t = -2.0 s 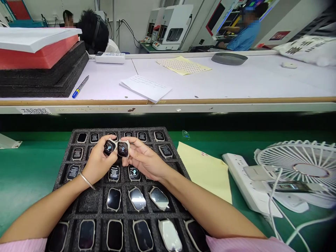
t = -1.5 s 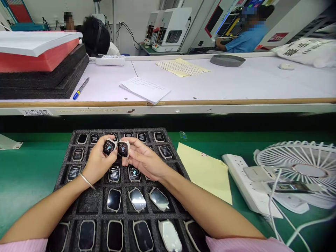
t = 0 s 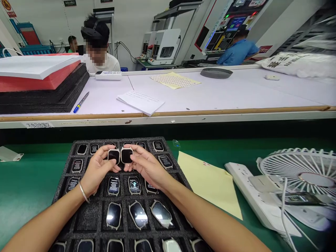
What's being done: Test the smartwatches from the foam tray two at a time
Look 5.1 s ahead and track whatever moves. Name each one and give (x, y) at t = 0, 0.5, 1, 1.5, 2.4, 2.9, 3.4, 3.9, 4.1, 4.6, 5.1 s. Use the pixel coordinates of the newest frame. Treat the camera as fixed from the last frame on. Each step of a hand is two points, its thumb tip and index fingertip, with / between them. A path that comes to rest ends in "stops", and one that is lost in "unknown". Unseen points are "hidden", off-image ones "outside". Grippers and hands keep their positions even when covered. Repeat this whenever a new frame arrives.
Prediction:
silver smartwatch without strap: (113, 156) (108, 157) (106, 157) (107, 158) (108, 158) (108, 159) (108, 158) (108, 158) (109, 159) (113, 154) (115, 157)
silver smartwatch without strap: (127, 155) (122, 162) (123, 159) (122, 159) (122, 160) (122, 160) (122, 161) (122, 161) (122, 161) (127, 155) (129, 156)
right hand: (129, 155)/(124, 147) (125, 167)/(118, 153) (126, 164)/(121, 150) (126, 164)/(120, 150) (126, 166)/(119, 152) (126, 166)/(119, 152) (126, 166)/(119, 153) (126, 166)/(119, 153) (126, 166)/(119, 153) (129, 156)/(123, 147) (128, 160)/(124, 148)

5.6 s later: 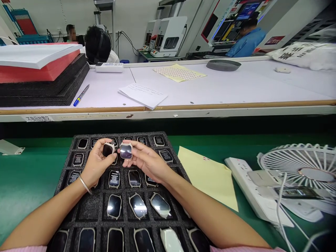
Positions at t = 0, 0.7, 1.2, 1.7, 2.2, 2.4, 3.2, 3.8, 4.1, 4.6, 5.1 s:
silver smartwatch without strap: (108, 149) (108, 151) (109, 153) (109, 153) (109, 153) (109, 153) (109, 152) (109, 152) (109, 152) (113, 148) (115, 151)
right hand: (130, 150)/(123, 142) (127, 159)/(120, 147) (128, 160)/(120, 147) (128, 160)/(120, 148) (128, 161)/(120, 149) (128, 161)/(120, 149) (128, 160)/(120, 149) (128, 160)/(120, 149) (128, 160)/(120, 149) (132, 147)/(126, 140) (128, 154)/(125, 145)

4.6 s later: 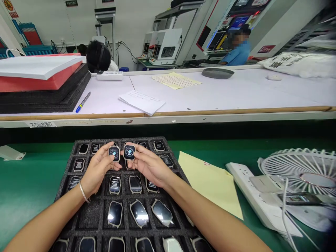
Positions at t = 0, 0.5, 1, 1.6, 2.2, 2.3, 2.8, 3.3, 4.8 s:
silver smartwatch without strap: (114, 153) (116, 156) (117, 158) (116, 158) (118, 160) (118, 159) (117, 160) (116, 159) (122, 225)
silver smartwatch without strap: (129, 152) (130, 157) (130, 158) (130, 158) (131, 158) (131, 158) (131, 158) (130, 158) (127, 155)
left hand: (116, 154)/(114, 143) (118, 156)/(116, 148) (119, 159)/(117, 151) stops
right hand: (133, 153)/(126, 146) (129, 159)/(126, 150) (128, 160)/(125, 151) (128, 161)/(125, 151) (130, 153)/(127, 151) (128, 157)/(126, 151) (128, 161)/(127, 152) (129, 161)/(125, 152) (125, 162)/(124, 146)

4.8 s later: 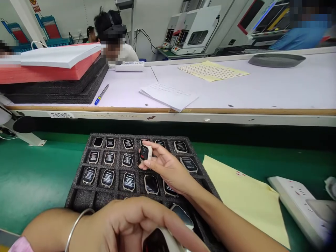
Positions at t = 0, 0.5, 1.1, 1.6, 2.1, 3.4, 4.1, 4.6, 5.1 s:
silver smartwatch without strap: (160, 242) (141, 179) (134, 156) (130, 153) (131, 154) (135, 152) stops
silver smartwatch without strap: (145, 153) (144, 153) (170, 176) (150, 155) (149, 155) (152, 152) stops
right hand: (144, 160)/(142, 143) (144, 162)/(140, 143) (170, 198)/(163, 165) (153, 151)/(145, 147) (151, 156)/(145, 146) (154, 160)/(148, 143) (154, 160)/(147, 143) (152, 162)/(146, 143) (151, 162)/(147, 144)

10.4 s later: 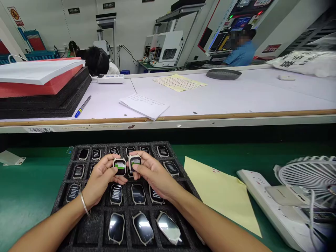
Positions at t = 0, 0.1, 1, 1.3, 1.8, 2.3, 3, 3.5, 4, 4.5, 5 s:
left hand: (121, 166)/(120, 158) (121, 166)/(119, 158) (121, 171)/(120, 156) (120, 169)/(118, 152) stops
right hand: (131, 165)/(129, 156) (131, 165)/(129, 156) (134, 171)/(130, 155) (134, 169)/(130, 155) (135, 171)/(129, 154) (136, 172)/(129, 154) (135, 171)/(129, 154) (134, 169)/(129, 153) (133, 169)/(129, 154) (134, 171)/(129, 154) (135, 172)/(129, 154)

